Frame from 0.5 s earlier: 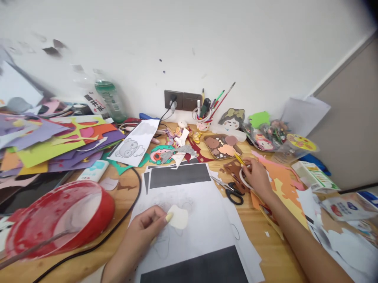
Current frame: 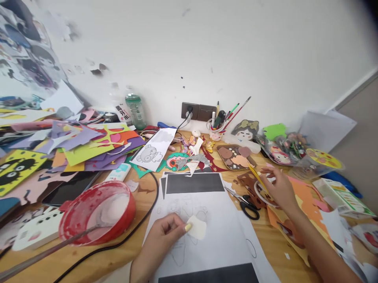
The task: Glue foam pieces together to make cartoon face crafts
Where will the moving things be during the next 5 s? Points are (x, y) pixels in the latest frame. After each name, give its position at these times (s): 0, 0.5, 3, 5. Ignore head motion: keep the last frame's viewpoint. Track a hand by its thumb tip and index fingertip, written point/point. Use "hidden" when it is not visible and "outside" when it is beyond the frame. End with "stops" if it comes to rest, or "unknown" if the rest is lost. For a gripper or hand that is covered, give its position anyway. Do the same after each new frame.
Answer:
pink hair straightener: (177, 139) (177, 139) (166, 141) (189, 91)
right hand: (259, 174)/(260, 170) (186, 149)/(184, 151) (165, 144)/(172, 136) (201, 101)/(203, 85)

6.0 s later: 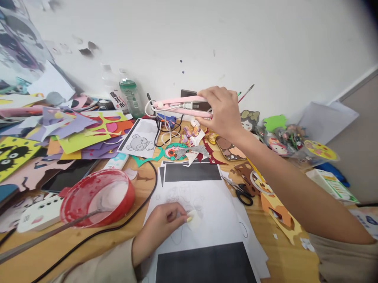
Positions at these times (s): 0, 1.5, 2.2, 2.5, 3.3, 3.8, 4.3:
pink hair straightener: (186, 105) (243, 129) (245, 147) (247, 149) (245, 138) (242, 149) (237, 148)
black glue gun cord: (162, 130) (162, 130) (194, 123) (196, 128) (200, 126) (197, 120) (191, 122)
left hand: (188, 216)/(184, 221) (191, 211)/(181, 226) (197, 129)/(197, 131) (186, 125)/(190, 129) (188, 122)/(197, 128) (199, 131)/(193, 125) (198, 129)/(194, 127)
right hand: (198, 115)/(198, 95) (253, 144)/(264, 126) (258, 164)/(267, 147) (259, 165)/(266, 148) (264, 153)/(258, 151) (257, 158)/(249, 154) (251, 163)/(258, 145)

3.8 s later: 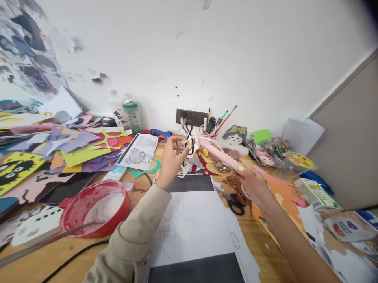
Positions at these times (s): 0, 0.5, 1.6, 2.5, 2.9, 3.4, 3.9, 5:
pink hair straightener: (227, 160) (223, 159) (232, 160) (241, 163) (237, 159) (235, 149) (228, 150) (249, 174)
black glue gun cord: (188, 135) (183, 137) (166, 137) (159, 135) (161, 137) (168, 140) (182, 143) (173, 155)
left hand: (189, 145)/(185, 139) (188, 143)/(186, 141) (156, 133)/(159, 138) (144, 132)/(147, 135) (157, 134)/(158, 137) (167, 148)/(159, 128) (186, 147)/(184, 135) (172, 146)/(169, 146)
right hand: (240, 167)/(234, 164) (235, 172)/(239, 156) (242, 176)/(248, 164) (249, 178)/(255, 167) (244, 176)/(249, 165) (242, 164)/(250, 149) (241, 164)/(251, 148) (264, 189)/(277, 176)

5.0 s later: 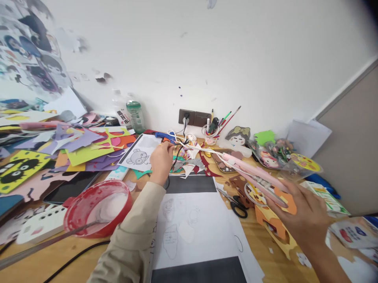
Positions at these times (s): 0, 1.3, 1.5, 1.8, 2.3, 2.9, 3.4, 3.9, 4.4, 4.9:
pink hair straightener: (254, 177) (228, 160) (225, 163) (221, 157) (192, 146) (191, 148) (186, 142) (183, 131) (212, 145) (223, 148)
black glue gun cord: (176, 156) (179, 146) (182, 142) (158, 153) stops
left hand: (176, 147)/(172, 147) (184, 142)/(182, 144) (184, 141)/(182, 141) (192, 143)/(191, 141) (197, 153)/(206, 149) (185, 153)/(192, 142) (174, 147)/(180, 133) (177, 140)/(177, 121) (198, 145)/(209, 127) (207, 149)/(214, 129)
right hand: (269, 192)/(283, 180) (242, 170)/(244, 156) (240, 172)/(239, 158) (228, 166)/(231, 152) (200, 154)/(202, 138) (196, 158)/(193, 147) (203, 164)/(209, 148) (193, 177)/(190, 163) (196, 163)/(196, 143) (209, 163)/(218, 130)

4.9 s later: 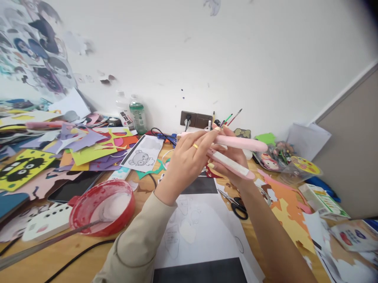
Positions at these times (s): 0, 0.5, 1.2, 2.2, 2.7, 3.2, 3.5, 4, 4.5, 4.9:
pink hair straightener: (226, 150) (240, 142) (254, 143) (330, 145) (339, 145) (297, 142) (276, 149) (268, 145) (279, 140) (274, 143)
black glue gun cord: (161, 134) (174, 136) (159, 133) (157, 134) (158, 133) (170, 134) (174, 130) (164, 127) (181, 158) (183, 161)
left hand: (210, 151)/(217, 132) (176, 134)/(165, 129) (166, 131)/(167, 138) (147, 131)/(149, 130) (149, 130)/(152, 129) (175, 130)/(177, 133) (178, 125)/(180, 127) (163, 122)/(168, 123) (176, 151)/(169, 153) (186, 157)/(182, 156)
right hand: (212, 164)/(221, 132) (229, 151)/(244, 131) (257, 146)/(258, 124) (377, 149)/(365, 155) outside/(362, 137) (283, 142)/(294, 128) (259, 153)/(265, 139) (255, 145)/(258, 137) (272, 134)/(273, 133) (266, 138)/(266, 137)

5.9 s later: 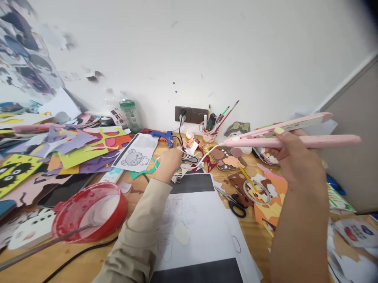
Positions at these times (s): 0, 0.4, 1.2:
pink hair straightener: (286, 135) (279, 138) (256, 140)
black glue gun cord: (186, 159) (183, 143) (177, 146)
left hand: (185, 159)/(181, 155) (182, 140)/(177, 139) (182, 134)/(180, 127)
right hand: (275, 133)/(279, 131) (266, 135)/(269, 130) (241, 141)/(248, 135)

